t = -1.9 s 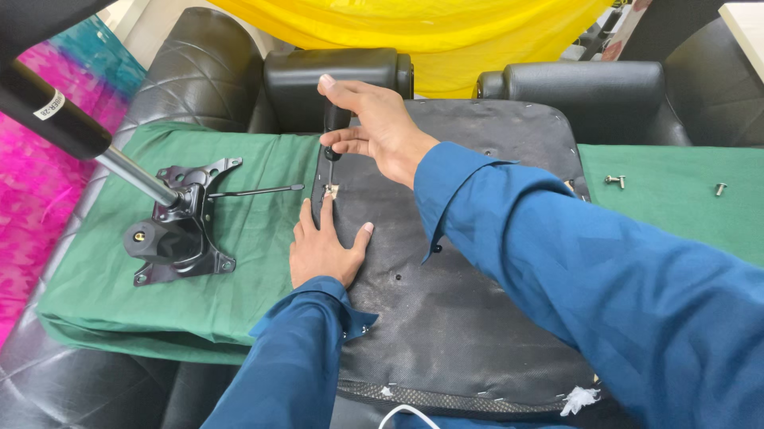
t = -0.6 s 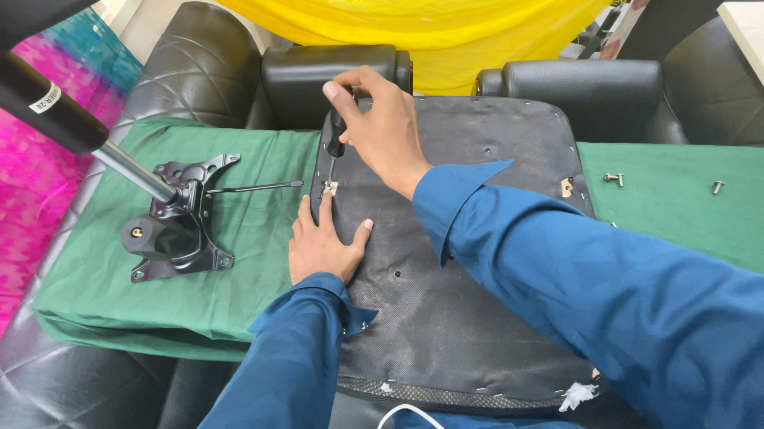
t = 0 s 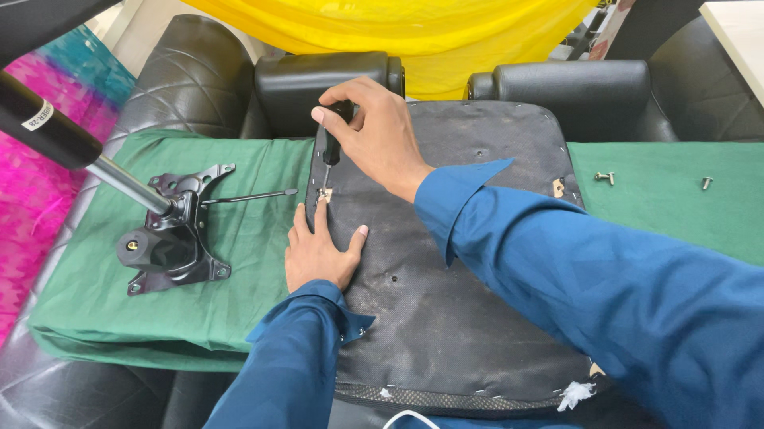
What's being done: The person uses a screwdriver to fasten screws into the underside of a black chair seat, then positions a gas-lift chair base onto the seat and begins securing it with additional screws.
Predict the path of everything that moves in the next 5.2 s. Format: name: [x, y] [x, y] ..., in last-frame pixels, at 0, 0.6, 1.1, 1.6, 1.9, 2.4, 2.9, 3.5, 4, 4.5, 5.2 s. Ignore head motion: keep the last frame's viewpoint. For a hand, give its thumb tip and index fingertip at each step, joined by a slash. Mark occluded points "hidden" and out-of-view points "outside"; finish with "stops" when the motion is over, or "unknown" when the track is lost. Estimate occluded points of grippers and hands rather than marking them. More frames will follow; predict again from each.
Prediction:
right hand: [318, 115]/[326, 102] [324, 124]/[313, 105] [320, 116]/[321, 103] [325, 117]/[316, 98] [309, 117]/[308, 96] [317, 105]/[323, 84] [299, 126]/[299, 105] [305, 114]/[305, 96] [313, 114]/[313, 99] [314, 110]/[316, 97] [313, 109]/[307, 95]

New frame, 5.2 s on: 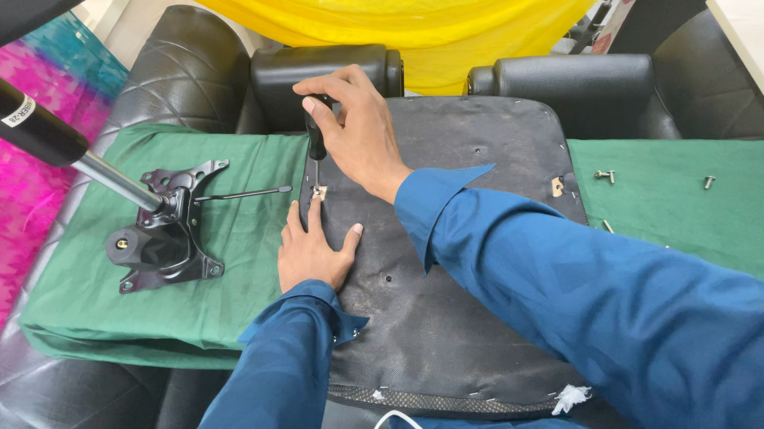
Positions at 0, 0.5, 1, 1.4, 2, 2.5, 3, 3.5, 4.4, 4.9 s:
right hand: [307, 105]/[299, 90] [309, 103]/[302, 82] [309, 99]/[301, 77] [303, 106]/[299, 86] [311, 99]/[308, 78] [306, 99]/[304, 81] [311, 95]/[309, 81] [307, 100]/[307, 87] [315, 109]/[309, 86] [325, 103]/[322, 79]

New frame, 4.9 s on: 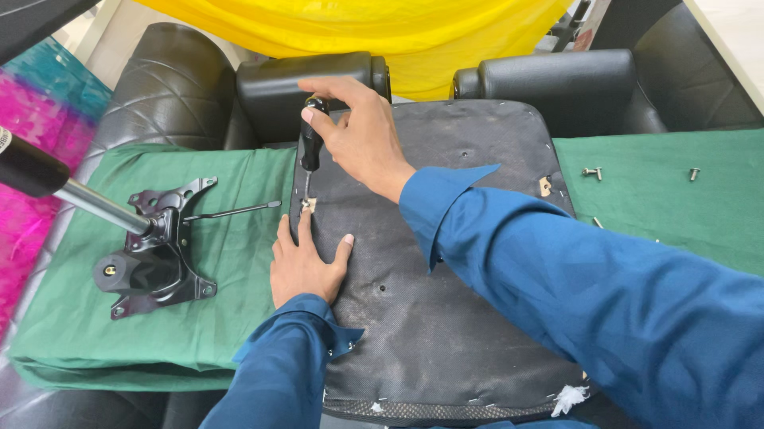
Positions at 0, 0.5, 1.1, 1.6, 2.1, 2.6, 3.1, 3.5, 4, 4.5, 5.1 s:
black-handled screwdriver: [312, 148] [297, 156] [297, 153] [302, 155] [305, 150] [302, 154] [303, 156] [305, 158] [319, 153] [318, 157] [292, 157]
right hand: [311, 117]/[307, 93] [281, 128]/[270, 108] [288, 120]/[274, 105] [293, 118]/[288, 100] [301, 117]/[293, 88] [288, 125]/[285, 103] [290, 121]/[287, 105] [287, 128]/[292, 109] [327, 126]/[313, 96] [307, 123]/[307, 93] [286, 135]/[274, 103]

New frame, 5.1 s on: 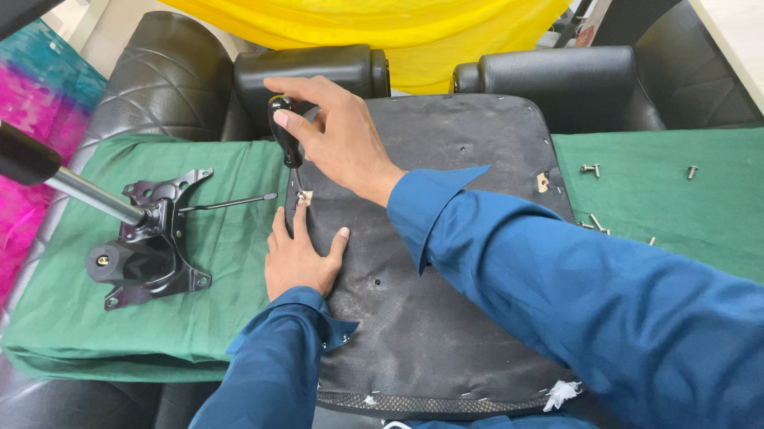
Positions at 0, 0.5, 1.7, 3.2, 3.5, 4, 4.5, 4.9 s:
black-handled screwdriver: [289, 145] [288, 150] [297, 145] [307, 149] [377, 140] [452, 193] [460, 195] [458, 192]
left hand: [347, 233]/[299, 201] [348, 234]/[300, 200] [347, 232]/[299, 200] [346, 233]/[300, 200] [345, 233]/[299, 199] [343, 231]/[297, 198] [313, 207]/[288, 178] [303, 192]/[307, 184]
right hand: [283, 123]/[271, 89] [269, 125]/[263, 97] [289, 116]/[277, 96] [300, 137]/[296, 113] [386, 142]/[395, 124] [474, 233]/[479, 217] stops

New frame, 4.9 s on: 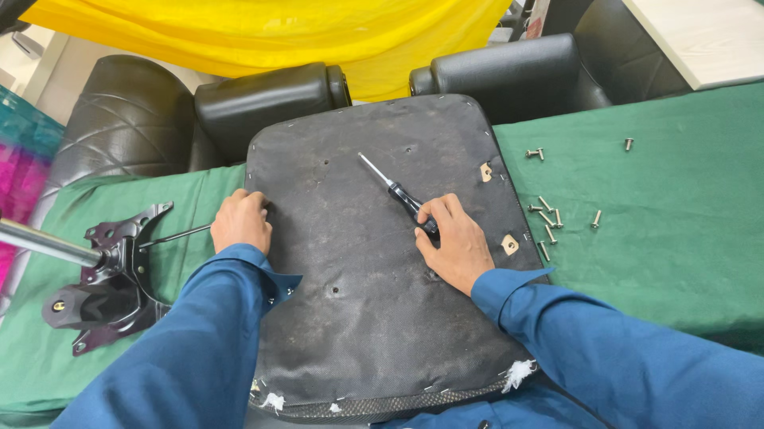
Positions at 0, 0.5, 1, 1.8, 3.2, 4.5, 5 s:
silver screw: hidden hidden hidden hidden hidden [365, 204] [448, 204]
left hand: [261, 213]/[265, 205] [261, 212]/[254, 207] [263, 214]/[246, 210] [259, 204]/[242, 226] [261, 201]/[241, 225] [359, 191]/[357, 201] [440, 198]/[444, 204]
right hand: [418, 233]/[424, 220] [416, 231]/[424, 218] [416, 233]/[423, 220] [415, 232]/[423, 219] [416, 233]/[423, 220] [426, 222]/[446, 200] [451, 213]/[451, 197]

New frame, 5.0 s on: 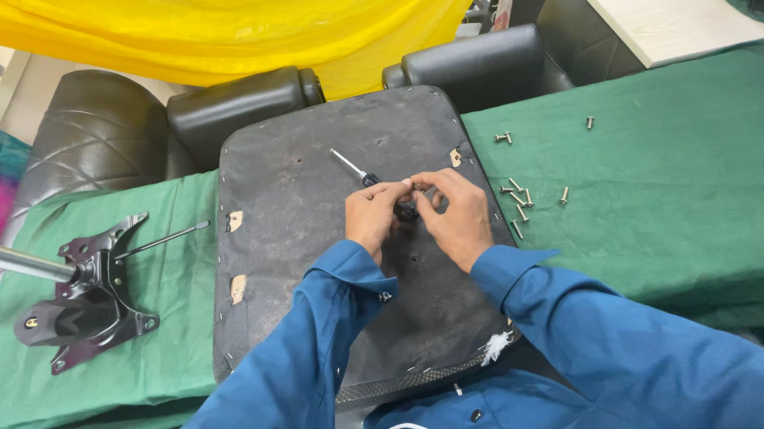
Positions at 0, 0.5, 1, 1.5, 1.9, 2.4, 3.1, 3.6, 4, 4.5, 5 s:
black-handled screwdriver: [372, 182] [372, 182] [372, 182] [296, 170] [198, 235] [196, 242] [204, 238] [201, 237] [184, 236] [187, 239] [180, 236]
silver screw: [412, 187] [519, 197] [512, 205] stops
left hand: [406, 183]/[411, 189] [310, 243]/[270, 215] [284, 264]/[221, 248] [263, 271]/[221, 251] [247, 280]/[222, 259] [247, 280]/[223, 258] [240, 280]/[225, 259] [239, 282]/[226, 265] [238, 281]/[228, 277] stops
right hand: [415, 196]/[414, 181] [517, 195]/[523, 189] [400, 218]/[405, 183] [286, 170]/[279, 133] [169, 239]/[135, 198] [161, 248]/[126, 209] [174, 247]/[140, 205] [164, 240]/[139, 202] [157, 241]/[128, 222] [156, 228]/[125, 220] [150, 244]/[121, 227]

